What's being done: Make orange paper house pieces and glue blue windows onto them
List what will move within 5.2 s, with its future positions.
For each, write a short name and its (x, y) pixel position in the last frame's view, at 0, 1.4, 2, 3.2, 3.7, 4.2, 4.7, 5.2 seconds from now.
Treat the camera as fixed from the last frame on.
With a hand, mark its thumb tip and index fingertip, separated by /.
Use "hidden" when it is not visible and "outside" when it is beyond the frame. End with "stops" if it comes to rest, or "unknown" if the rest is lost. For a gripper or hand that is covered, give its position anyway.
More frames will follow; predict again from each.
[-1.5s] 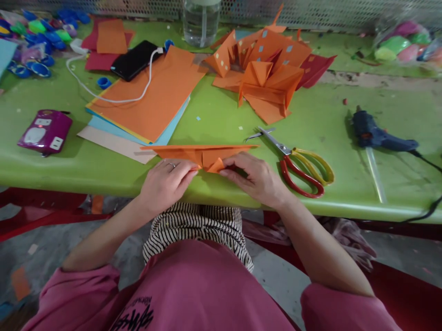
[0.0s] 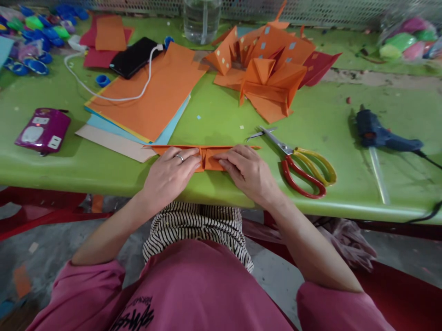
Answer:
left hand: (197, 163)/(199, 161) (199, 171)/(202, 163) (199, 180)/(203, 165) (199, 182)/(203, 166) (199, 182)/(203, 166) (214, 198)/(207, 165) (216, 201)/(208, 167) (216, 206)/(207, 168)
right hand: (220, 160)/(212, 158) (218, 167)/(211, 158) (220, 178)/(204, 175) (218, 169)/(210, 163) (214, 177)/(208, 167) (213, 176)/(211, 168) (225, 186)/(221, 168) (201, 186)/(203, 163)

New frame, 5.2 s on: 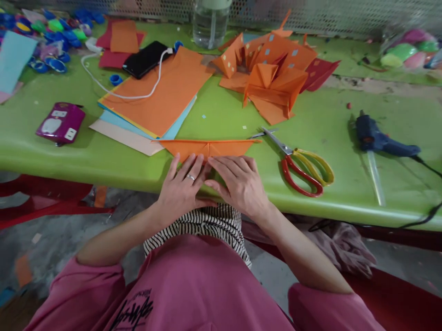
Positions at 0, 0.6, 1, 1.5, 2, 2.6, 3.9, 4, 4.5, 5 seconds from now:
left hand: (217, 201)/(209, 165) (204, 199)/(196, 164) (210, 200)/(201, 165) (195, 192)/(191, 160) (205, 146)/(202, 146) (200, 145)/(202, 144) (199, 162)/(206, 159) stops
right hand: (204, 181)/(206, 160) (203, 181)/(204, 159) (208, 179)/(206, 159) (203, 183)/(206, 161) (203, 184)/(205, 159) (217, 153)/(213, 152) (215, 162)/(213, 145) (214, 161)/(213, 139) (210, 161)/(212, 143) (207, 162)/(208, 141)

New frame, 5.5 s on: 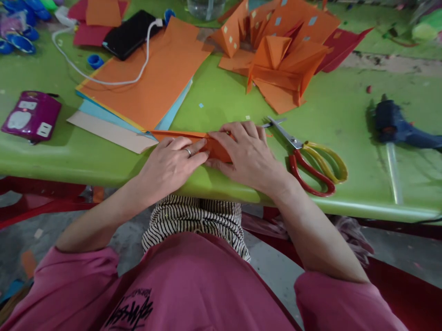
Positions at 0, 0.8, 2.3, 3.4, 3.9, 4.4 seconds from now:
left hand: (196, 159)/(203, 157) (196, 158)/(200, 158) (199, 158)/(190, 127) (189, 126)/(185, 126) (204, 139)/(200, 126) (208, 166)/(202, 156)
right hand: (207, 157)/(209, 135) (207, 159)/(210, 136) (189, 164)/(206, 131) (231, 151)/(232, 135) (215, 157)/(215, 149) (217, 161)/(218, 154)

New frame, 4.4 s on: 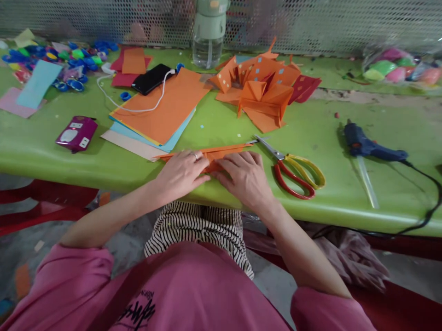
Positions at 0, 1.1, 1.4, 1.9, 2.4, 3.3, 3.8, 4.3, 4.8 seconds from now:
folded orange paper piece: (211, 158) (212, 171) (213, 171) (215, 170) (214, 166) stops
left hand: (207, 174)/(203, 166) (205, 169)/(208, 168) (201, 171)/(211, 171) (211, 181)/(212, 169) (209, 171)/(213, 160) (210, 174)/(212, 170) (213, 160)/(212, 158) (214, 158)/(209, 160) (215, 160)/(210, 164)
right hand: (215, 170)/(216, 165) (225, 179)/(220, 174) (229, 179)/(221, 174) (226, 172)/(224, 172) (221, 189)/(217, 178) (230, 165)/(224, 160) (228, 159)/(222, 157) (228, 161)/(219, 158) (225, 163)/(222, 165)

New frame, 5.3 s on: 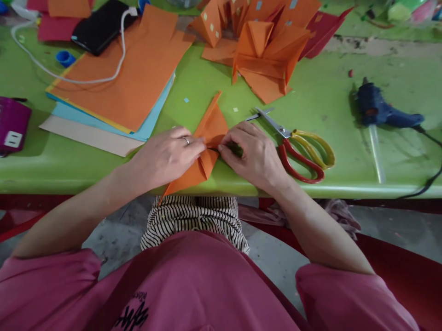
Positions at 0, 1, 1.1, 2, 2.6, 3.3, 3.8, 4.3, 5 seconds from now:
left hand: (196, 149)/(201, 148) (194, 156)/(208, 154) (196, 157)/(208, 153) (194, 156)/(213, 151) (196, 157)/(213, 148) (195, 156)/(213, 147) (196, 154)/(211, 146) (197, 155)/(212, 145) (198, 172)/(205, 151)
right hand: (223, 145)/(221, 148) (224, 141)/(223, 144) (224, 140)/(223, 144) (226, 144)/(217, 142) (228, 145)/(219, 140) (215, 138)/(223, 147) (219, 140)/(224, 146) (231, 154)/(215, 144) (234, 158)/(220, 146)

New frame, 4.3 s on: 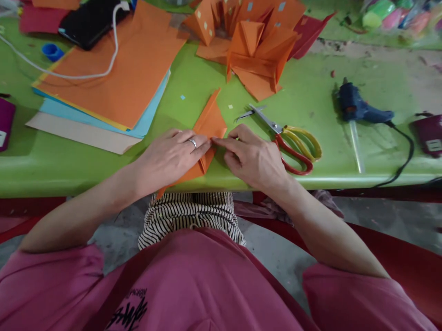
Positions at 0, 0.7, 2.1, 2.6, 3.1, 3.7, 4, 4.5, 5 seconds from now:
folded orange paper piece: (207, 143) (202, 145) (184, 154) (185, 152) stops
left hand: (195, 151)/(209, 141) (197, 168)/(203, 147) (167, 169)/(175, 160) (183, 174)/(180, 151) (188, 184)/(182, 147) (189, 191)/(183, 149) (190, 191)/(184, 149) (191, 192)/(184, 148) (188, 178)/(184, 147)
right hand: (228, 150)/(211, 141) (231, 153)/(216, 142) (198, 175)/(195, 161) (190, 175)/(193, 156) (189, 177)/(192, 156) (191, 176)/(190, 154) (193, 176)/(189, 159) stops

